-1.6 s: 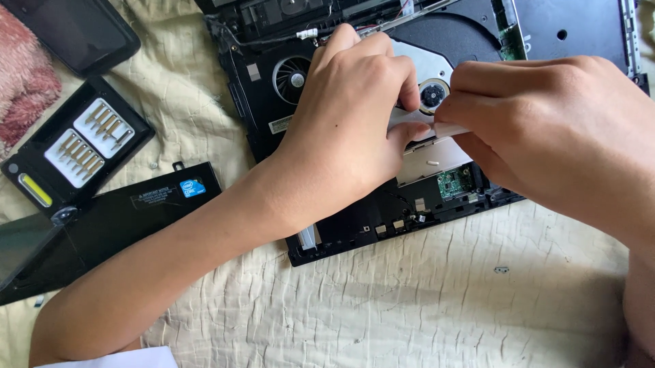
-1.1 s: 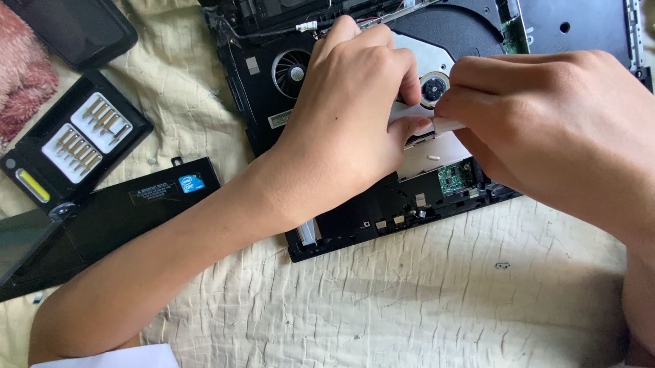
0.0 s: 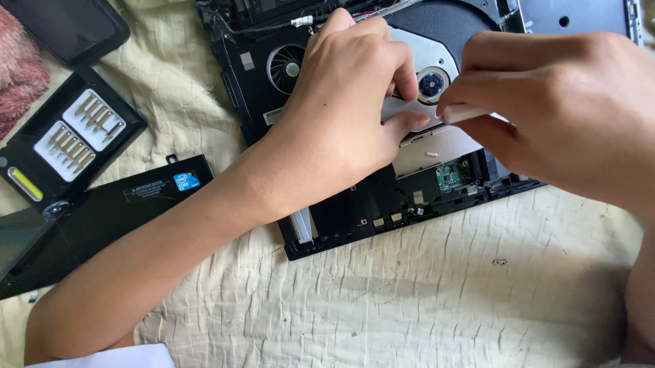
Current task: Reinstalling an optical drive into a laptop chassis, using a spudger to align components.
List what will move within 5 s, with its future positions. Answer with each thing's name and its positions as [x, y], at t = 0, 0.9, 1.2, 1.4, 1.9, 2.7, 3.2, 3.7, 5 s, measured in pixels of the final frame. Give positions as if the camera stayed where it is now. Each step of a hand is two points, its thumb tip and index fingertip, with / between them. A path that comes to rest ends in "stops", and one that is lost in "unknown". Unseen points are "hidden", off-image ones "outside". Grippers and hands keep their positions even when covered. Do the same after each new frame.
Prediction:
white pen-shaped spudger tool: [467, 112] [431, 110] [437, 107] [511, 59] hidden hidden hidden hidden hidden
left hand: [430, 122]/[408, 104] [419, 117]/[404, 107] [422, 119]/[406, 107] [424, 121]/[406, 103] [434, 130]/[404, 101] [433, 129]/[404, 103] [431, 121]/[407, 103] [403, 106]/[400, 104] [427, 107]/[400, 101]
right hand: [449, 100]/[452, 111] [492, 117]/[474, 115] [485, 108]/[473, 108] [490, 52]/[495, 61] unknown

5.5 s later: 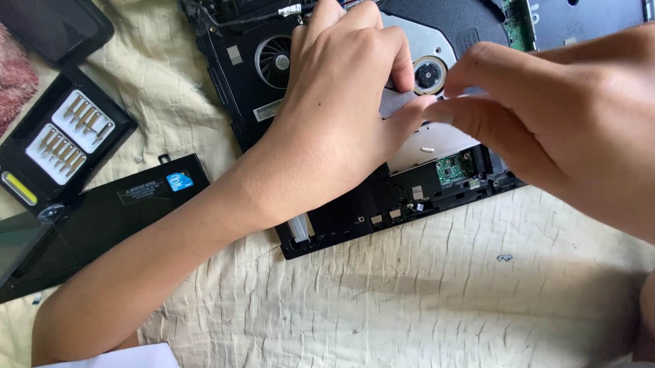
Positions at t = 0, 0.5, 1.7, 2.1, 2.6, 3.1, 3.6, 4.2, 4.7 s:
white pen-shaped spudger tool: hidden [529, 139] [448, 128] hidden hidden hidden hidden hidden hidden
left hand: [430, 102]/[398, 96] [422, 90]/[396, 104] [424, 90]/[399, 99] [423, 87]/[398, 101] [413, 84]/[398, 94] [422, 91]/[397, 102] [438, 93]/[395, 103] [428, 90]/[395, 99] [416, 85]/[391, 103]

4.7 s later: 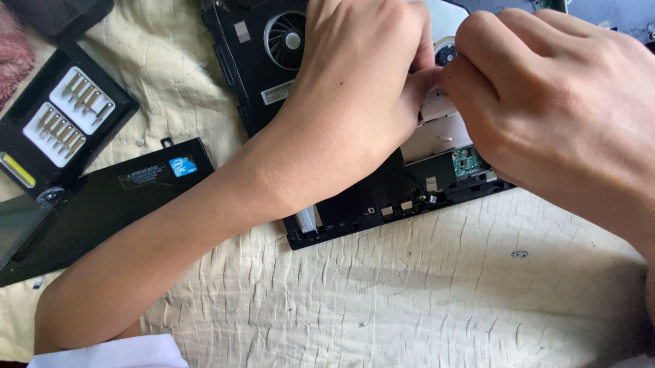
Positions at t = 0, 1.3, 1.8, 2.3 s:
left hand: [435, 71]/[409, 90] [441, 80]/[421, 65] [439, 92]/[417, 59] [429, 81]/[418, 31]
right hand: [495, 39]/[508, 101] outside outside unknown

